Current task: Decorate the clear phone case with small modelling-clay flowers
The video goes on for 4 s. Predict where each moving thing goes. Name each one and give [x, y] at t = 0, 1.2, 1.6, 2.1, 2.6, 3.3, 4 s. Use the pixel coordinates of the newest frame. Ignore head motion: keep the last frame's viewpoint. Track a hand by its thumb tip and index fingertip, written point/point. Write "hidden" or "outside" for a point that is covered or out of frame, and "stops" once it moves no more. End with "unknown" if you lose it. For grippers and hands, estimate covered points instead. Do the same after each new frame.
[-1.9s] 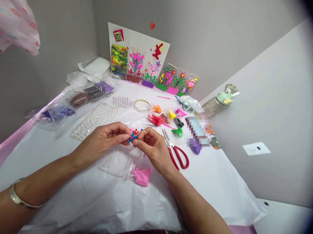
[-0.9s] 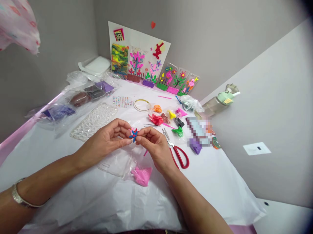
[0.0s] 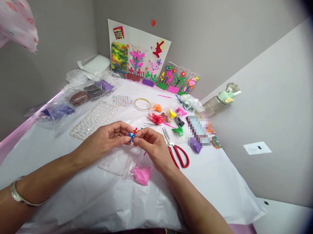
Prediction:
left hand: [135, 139]/[133, 134] [136, 138]/[133, 134] [130, 135]/[129, 135] [127, 135]/[131, 136] [129, 134]/[129, 133] [134, 139]/[132, 135] [133, 137]/[132, 139]

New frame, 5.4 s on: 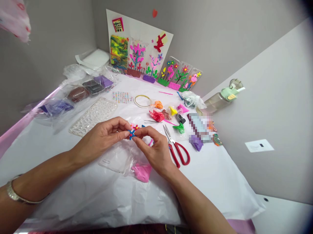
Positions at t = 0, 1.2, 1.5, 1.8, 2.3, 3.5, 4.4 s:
right hand: [129, 137]/[133, 138] [130, 137]/[134, 137] [129, 135]/[135, 134] [134, 131]/[137, 133] [126, 139]/[135, 130] [126, 139]/[132, 131] [132, 134]/[136, 131]

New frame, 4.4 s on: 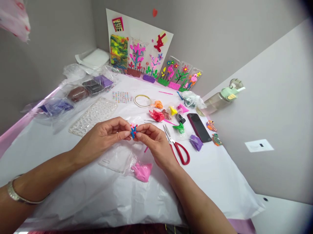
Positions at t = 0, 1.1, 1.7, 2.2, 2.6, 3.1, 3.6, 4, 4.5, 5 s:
blue clay flower: [134, 133] [132, 135] [131, 138] [134, 135] [134, 136] [133, 135] [133, 131] [132, 133] [130, 136] [133, 139]
left hand: [133, 133]/[130, 135] [133, 134]/[130, 135] [133, 135]/[130, 136] [133, 135]/[131, 134] [134, 136]/[131, 136] [134, 134]/[132, 135] [132, 133]/[129, 133] [132, 128]/[130, 127] [132, 132]/[132, 132] [132, 133]/[132, 134]
right hand: [132, 133]/[136, 131] [129, 136]/[136, 133] [130, 137]/[132, 135] [134, 133]/[138, 133] [132, 135]/[136, 134] [131, 135]/[134, 134] [127, 138]/[140, 133] [129, 137]/[135, 135] [131, 137]/[132, 137] [135, 135]/[134, 135]

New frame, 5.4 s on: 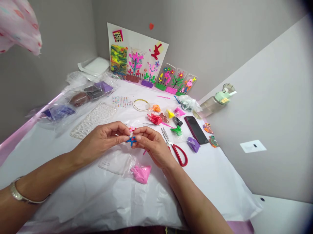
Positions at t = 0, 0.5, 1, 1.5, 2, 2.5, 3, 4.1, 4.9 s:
blue clay flower: [132, 140] [132, 141] [133, 139] [133, 140] [133, 141] [133, 143] [132, 140] [132, 140] [122, 128]
left hand: [131, 138]/[128, 138] [131, 140]/[130, 140] [131, 139]/[130, 138] [131, 139]/[131, 140] [130, 139]/[132, 139] [130, 140]/[133, 141] [132, 137]/[131, 138] [133, 140]/[132, 139] [121, 127]/[119, 127]
right hand: [133, 137]/[133, 134] [133, 138]/[133, 134] [132, 139]/[134, 133] [131, 139]/[133, 133] [131, 140]/[133, 133] [132, 138]/[132, 134] [131, 140]/[133, 133] [131, 137]/[133, 135] [137, 130]/[137, 135]

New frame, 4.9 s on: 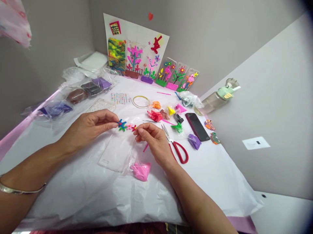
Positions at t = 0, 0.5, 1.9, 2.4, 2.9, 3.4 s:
blue clay flower: [121, 125] [120, 132] [118, 133] [120, 136] stops
left hand: [120, 125]/[118, 124] [120, 131]/[120, 132] [117, 131]/[115, 133] [118, 132]/[117, 135] stops
right hand: [136, 127]/[136, 132] [135, 127]/[136, 132] [132, 134]/[132, 135] [132, 134]/[132, 136] [132, 135]/[131, 137] [121, 146]/[117, 143]

